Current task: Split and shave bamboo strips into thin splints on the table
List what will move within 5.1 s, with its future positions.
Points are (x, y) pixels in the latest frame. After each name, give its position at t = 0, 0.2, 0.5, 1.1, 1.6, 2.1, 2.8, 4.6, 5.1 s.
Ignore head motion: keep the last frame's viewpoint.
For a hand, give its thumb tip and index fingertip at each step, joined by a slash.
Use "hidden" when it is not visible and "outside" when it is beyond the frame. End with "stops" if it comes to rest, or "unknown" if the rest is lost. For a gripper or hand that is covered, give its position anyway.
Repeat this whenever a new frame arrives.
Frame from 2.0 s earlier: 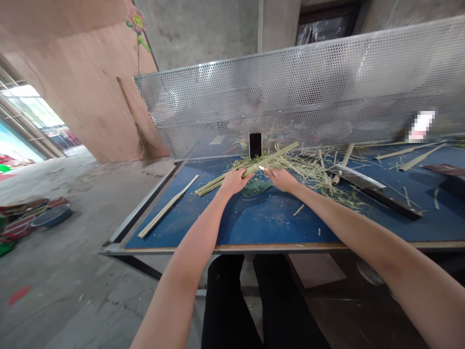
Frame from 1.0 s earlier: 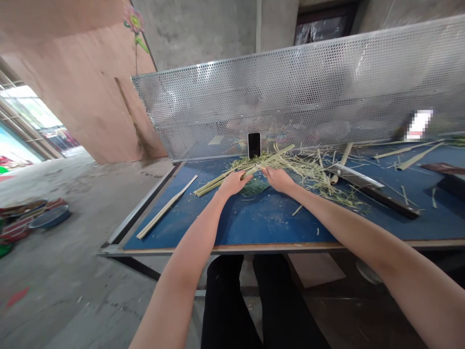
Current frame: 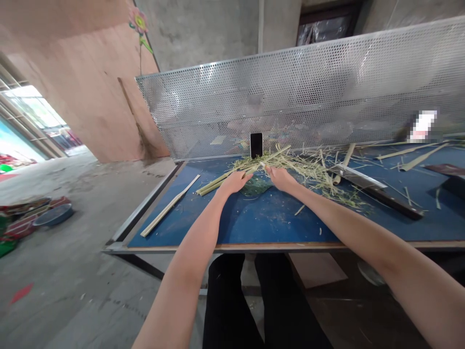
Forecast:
flat green bamboo strip: (262, 163) (262, 162) (263, 161) (253, 171) (249, 174) stops
small shaving knife: (264, 167) (265, 167) (268, 164) (300, 149) (286, 155) (282, 157) (276, 164) (264, 171) (265, 170)
left hand: (253, 174)/(246, 183) (253, 173)/(247, 183) (255, 172)/(249, 183) (245, 180)/(238, 182) (243, 180)/(238, 180) (242, 179)/(237, 177) (247, 178)/(241, 180) (251, 179)/(245, 183) (251, 178)/(244, 183)
right hand: (266, 168)/(269, 177) (267, 166)/(269, 176) (270, 162)/(271, 171) (298, 152)/(295, 165) (286, 156)/(285, 169) (282, 158)/(283, 171) (276, 164)/(278, 174) (265, 172)/(266, 178) (267, 171)/(270, 179)

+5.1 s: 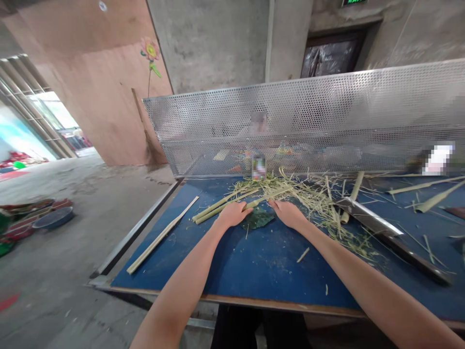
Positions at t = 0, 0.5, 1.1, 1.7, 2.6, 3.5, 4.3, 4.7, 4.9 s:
flat green bamboo strip: (251, 205) (246, 199) (241, 186) (240, 186) (240, 187) (246, 189) (255, 198) (257, 194) (258, 194)
small shaving knife: (268, 200) (282, 181) (266, 184) hidden hidden hidden (265, 194) stops
left hand: (253, 209)/(245, 212) (246, 204)/(240, 206) (238, 197)/(232, 201) (237, 197)/(232, 201) (238, 197)/(232, 201) (241, 199)/(235, 202) (249, 204)/(242, 207) stops
right hand: (270, 202)/(273, 209) (279, 186)/(280, 190) (266, 188)/(270, 192) (265, 186)/(260, 180) (266, 183)/(263, 177) unknown

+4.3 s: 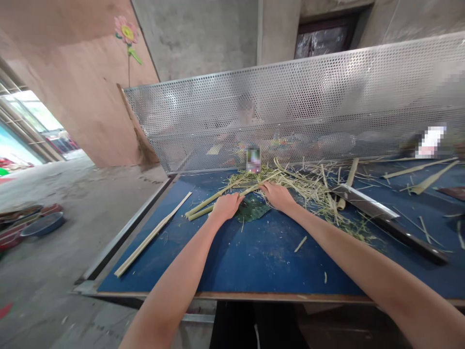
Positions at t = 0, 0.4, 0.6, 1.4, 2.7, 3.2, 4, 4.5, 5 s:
flat green bamboo strip: (249, 190) (252, 186) (253, 186) (252, 186) (239, 172) (238, 173) (237, 176) (238, 176) (235, 170)
left hand: (244, 197)/(237, 200) (242, 196)/(236, 199) (243, 195)/(236, 198) (243, 196)/(237, 200) (233, 187)/(229, 192) (234, 188)/(229, 193) (234, 188)/(229, 193) (234, 188)/(229, 193) (230, 186)/(226, 191)
right hand: (261, 188)/(262, 189) (261, 187)/(261, 189) (262, 187)/(262, 189) (263, 187)/(265, 189) (261, 181)/(256, 170) (259, 180)/(254, 170) (259, 180)/(253, 172) (262, 178)/(257, 166) (256, 169)/(254, 157)

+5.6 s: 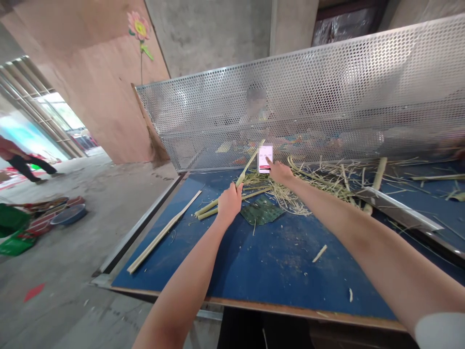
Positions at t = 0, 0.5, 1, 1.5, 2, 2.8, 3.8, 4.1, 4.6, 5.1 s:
flat green bamboo strip: (247, 168) (248, 170) (248, 169) (248, 170) (248, 170) (247, 171) (249, 170) (249, 170) (249, 170) (260, 178)
left hand: (241, 185)/(237, 191) (243, 186)/(237, 192) (242, 186)/(237, 192) (243, 186)/(238, 192) (243, 187)/(238, 193) (243, 186)/(238, 193) (243, 186)/(238, 192) (243, 187)/(238, 192) (243, 186)/(238, 192) (252, 192)/(247, 196)
right hand: (268, 170)/(268, 156) (259, 166)/(273, 159) (254, 165)/(267, 158) (253, 169)/(271, 160) (263, 173)/(273, 160) (263, 165)/(273, 160) (256, 162)/(273, 156) (256, 161)/(272, 156) (263, 163)/(272, 159) (282, 187)/(285, 192)

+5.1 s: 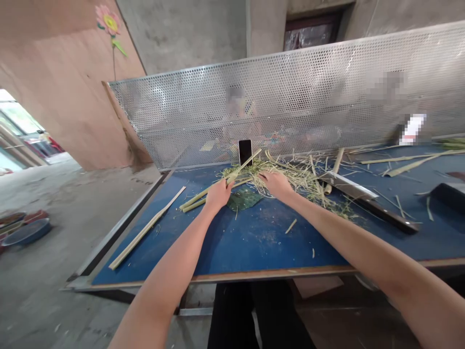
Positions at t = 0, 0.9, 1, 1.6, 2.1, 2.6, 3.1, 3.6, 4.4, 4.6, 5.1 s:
flat green bamboo strip: (239, 170) (251, 173) (252, 173) (250, 174) (250, 174) (253, 176) (252, 174) (256, 167) (253, 175) stops
small shaving knife: hidden (254, 181) (254, 181) (266, 173) (263, 175) (253, 182) (259, 175) (273, 164) (256, 178) stops
left hand: (233, 182)/(228, 188) (241, 186)/(235, 192) (242, 186)/(236, 192) (240, 187)/(233, 191) (241, 187)/(234, 190) (243, 188)/(236, 191) (242, 187)/(236, 191) (244, 184)/(240, 186) (244, 187)/(239, 192) stops
right hand: (258, 176)/(262, 181) (255, 181)/(258, 190) (255, 181)/(259, 191) (264, 173)/(270, 185) (261, 174)/(270, 186) (253, 182)/(264, 193) (258, 177)/(269, 188) (273, 164)/(280, 179) (256, 179)/(264, 191) stops

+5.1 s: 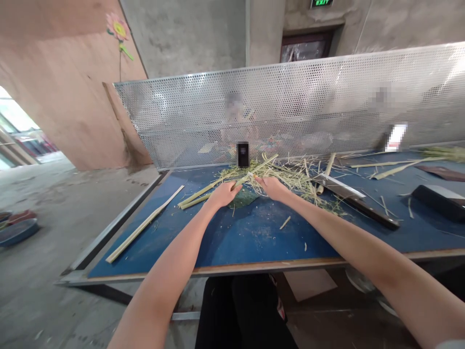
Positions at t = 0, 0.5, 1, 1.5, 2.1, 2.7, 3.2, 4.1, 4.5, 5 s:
small shaving knife: (254, 176) (261, 171) (298, 151) (254, 181) (267, 168) (284, 158) (276, 167) (274, 167) (271, 167) (270, 170)
left hand: (243, 185)/(236, 193) (246, 183)/(238, 192) (242, 188)/(235, 196) (242, 184)/(236, 192) (245, 183)/(236, 194) (238, 188)/(231, 188) (240, 185)/(234, 183) (237, 182)/(231, 179) stops
right hand: (254, 178)/(264, 190) (261, 172)/(267, 184) (297, 153)/(296, 169) (253, 180)/(260, 192) (267, 166)/(271, 177) (283, 159)/(284, 175) (274, 165)/(279, 180) (272, 167)/(278, 180) (271, 169)/(278, 181) (268, 172)/(278, 182)

